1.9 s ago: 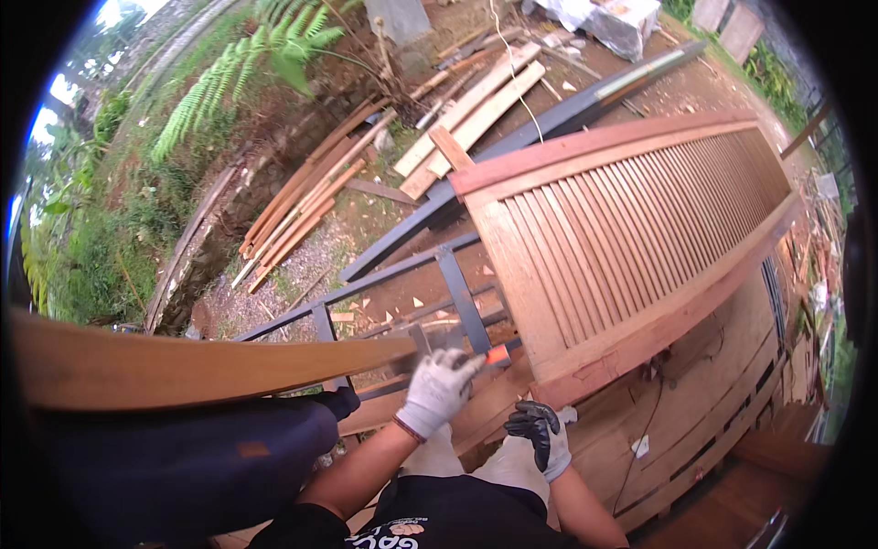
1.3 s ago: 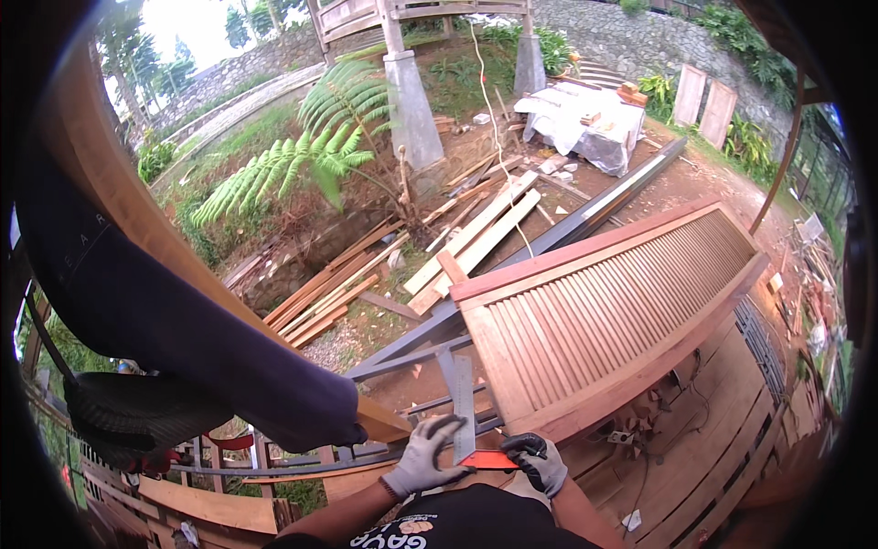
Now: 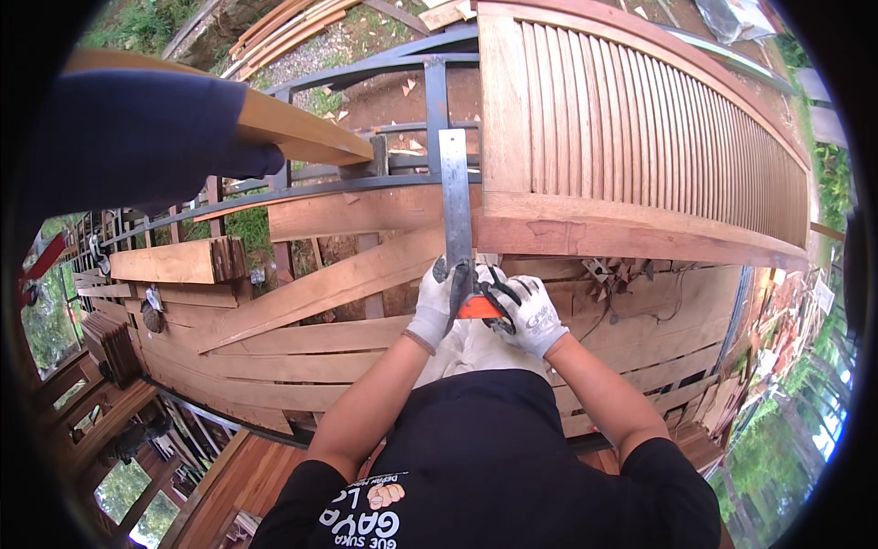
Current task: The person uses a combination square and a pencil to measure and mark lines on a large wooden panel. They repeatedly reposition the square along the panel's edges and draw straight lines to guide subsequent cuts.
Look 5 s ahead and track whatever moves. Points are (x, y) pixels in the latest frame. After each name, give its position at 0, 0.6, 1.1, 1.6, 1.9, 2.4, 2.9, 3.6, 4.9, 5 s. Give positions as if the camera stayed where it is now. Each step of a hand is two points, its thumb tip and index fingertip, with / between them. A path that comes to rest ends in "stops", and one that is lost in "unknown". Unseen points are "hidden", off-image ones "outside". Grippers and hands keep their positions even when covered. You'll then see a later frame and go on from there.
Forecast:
steel square with orange handle: (458, 233) (519, 218) (518, 228) (506, 216) (509, 210) (506, 187) (373, 370) outside (455, 419) (455, 418)
black pencil: (495, 277) (549, 259) hidden hidden hidden hidden hidden hidden hidden hidden
left hand: (465, 263)/(466, 264) (516, 287)/(514, 281) (526, 285)/(525, 288) (524, 260)/(530, 261) (532, 253)/(536, 252) (528, 224)/(524, 226) (402, 405)/(401, 384) outside (457, 425)/(455, 429) (455, 425)/(454, 428)
right hand: (495, 324)/(488, 290) (537, 300)/(533, 272) (563, 290)/(563, 260) (545, 272)/(543, 248) (560, 235)/(559, 215) (566, 182)/(567, 159) (518, 197)/(522, 166) (522, 188)/(529, 158) (538, 185)/(545, 151) (538, 183)/(544, 148)

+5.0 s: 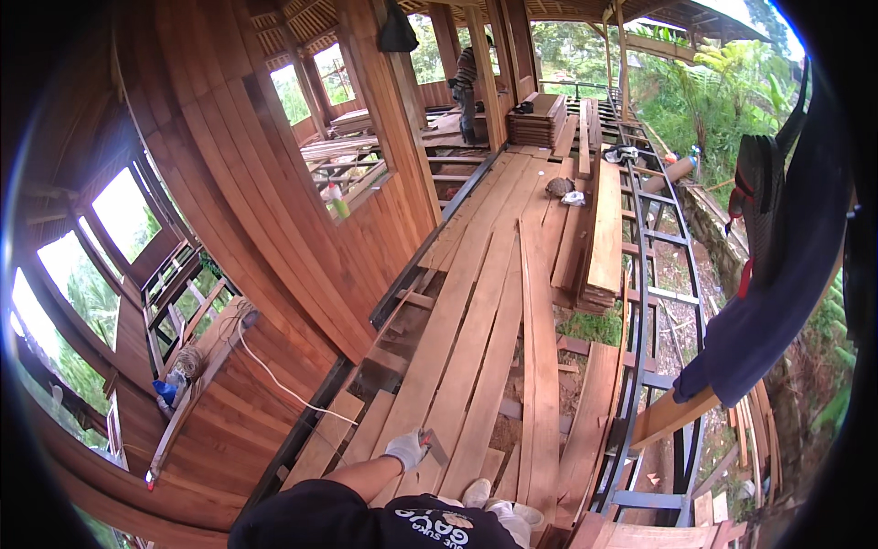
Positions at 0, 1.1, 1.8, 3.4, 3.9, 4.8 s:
steel square with orange handle: (434, 445) (432, 459) (442, 415) (571, 505) (591, 537) (590, 539)
black pencil: hidden hidden hidden outside (673, 539) (677, 539)
left hand: (430, 444)/(421, 438) (431, 461)/(420, 462) (438, 414)/(434, 415) (532, 500)/(534, 505) (553, 535)/(552, 529) (555, 541)/(559, 538)
right hand: outside outside outside outside (655, 541)/(665, 534) (659, 541)/(667, 534)

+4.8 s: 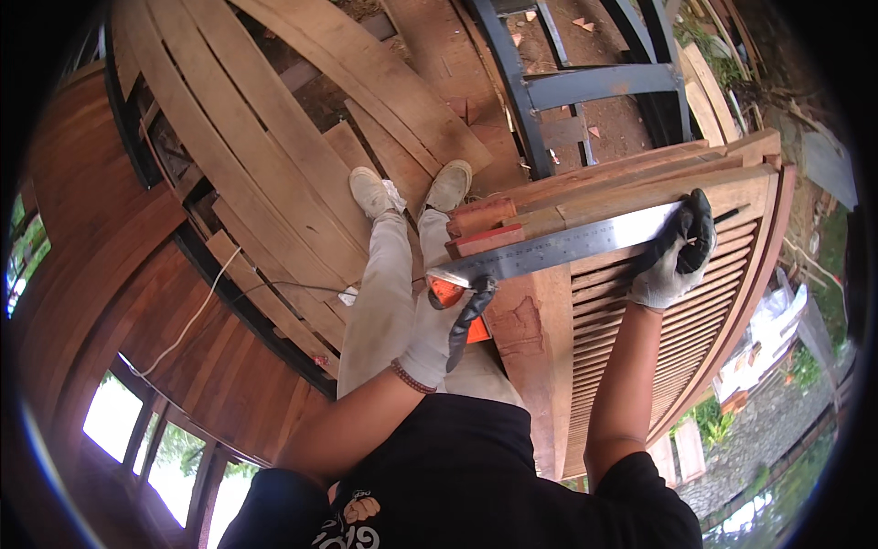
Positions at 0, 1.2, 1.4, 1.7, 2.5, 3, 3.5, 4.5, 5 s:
steel square with orange handle: (535, 254) (536, 254) (533, 254) (533, 252) (532, 244) (526, 248) (509, 256) (514, 257) (540, 246)
black pencil: (720, 218) (720, 220) (719, 219) (718, 219) (718, 217) (738, 271) (579, 267) (586, 248) (715, 275)
left hand: (468, 293)/(475, 273) (452, 322)/(453, 283) (448, 321)/(447, 285) (450, 317)/(450, 280) (433, 284)/(438, 261) (462, 286)/(465, 265) (474, 280)/(478, 264) (479, 280)/(483, 260) (471, 279)/(473, 260)
right hand: (684, 217)/(695, 199) (672, 218)/(686, 200) (671, 218)/(684, 201) (670, 218)/(684, 199) (653, 215)/(691, 204) (704, 249)/(757, 248) (539, 277)/(521, 253) (568, 264)/(542, 231) (711, 288)/(710, 245)

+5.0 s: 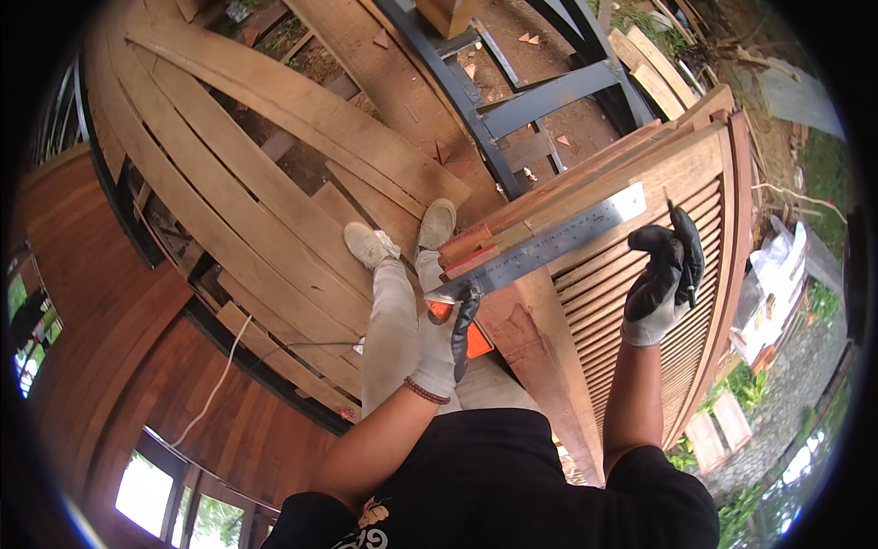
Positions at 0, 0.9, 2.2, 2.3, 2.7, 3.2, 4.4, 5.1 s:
steel square with orange handle: (521, 259) (496, 158) (724, 151) (727, 149) (725, 141) stops
black pencil: (679, 240) (698, 226) (728, 201) (731, 200) (735, 199) (730, 196) (736, 207) (734, 206)
left hand: (466, 301)/(465, 285) (382, 205)/(423, 219) (710, 174)/(695, 171) (701, 157)/(689, 139) (696, 157)/(690, 122) (690, 202)/(719, 183) (692, 196)/(706, 183) (694, 194)/(699, 178)
right hand: (676, 252)/(670, 215) (660, 225)/(695, 216) (691, 214)/(716, 201) (696, 213)/(721, 198) (698, 201)/(728, 190) stops

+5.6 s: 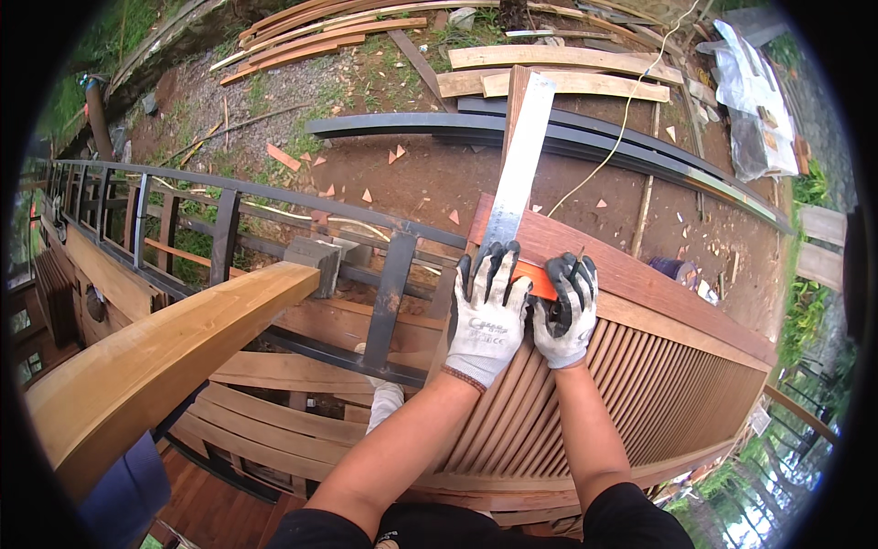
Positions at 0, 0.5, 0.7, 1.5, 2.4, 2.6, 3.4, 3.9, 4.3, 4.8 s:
steel square with orange handle: (516, 185) (515, 185) (515, 186) (519, 185) (511, 220) (510, 211) (507, 185) (550, 204) (604, 525) outside
black pencil: (578, 261) (573, 262) (576, 264) (541, 193) (509, 161) (516, 143) (532, 242) (581, 224) (591, 548) hidden
left hand: (522, 301)/(518, 280) (522, 305)/(524, 278) (520, 308)/(535, 267) (528, 300)/(539, 262) (531, 301)/(543, 261) (528, 299)/(542, 260) (506, 278)/(498, 236) (503, 265)/(471, 219) (500, 242)/(481, 194) (460, 453)/(489, 433)
right hand: (543, 301)/(554, 269) (542, 303)/(550, 274) (542, 302)/(552, 271) (522, 210)/(509, 204) (503, 193)/(496, 184) (510, 167)/(502, 165) (518, 289)/(516, 250) (543, 254)/(555, 234) outside/(580, 543) outside

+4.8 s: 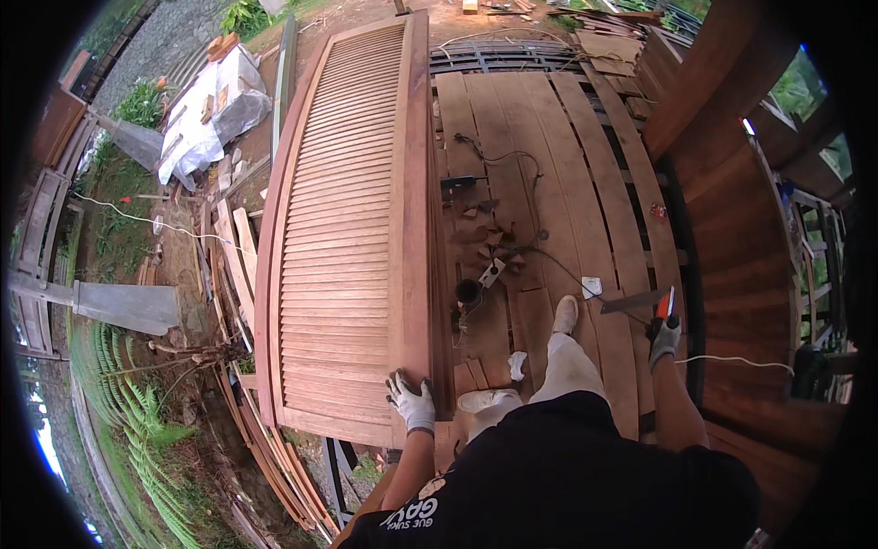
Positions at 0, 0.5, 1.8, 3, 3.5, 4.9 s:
steel square with orange handle: (645, 299) (677, 296) (524, 19) (449, 16) (444, 7) (438, 12)
black pencil: hidden hidden (535, 17) hidden hidden (432, 20)
left hand: (420, 385)/(390, 372) (435, 332)/(417, 339) (530, 27)/(533, 33) (449, 14)/(446, 17) (445, 5)/(441, 8) (437, 8)/(429, 6)
right hand: (660, 314)/(664, 310) (695, 301)/(696, 303) (543, 26)/(538, 23) (424, 30)/(428, 40) (435, 28)/(437, 42) (440, 18)/(436, 21)

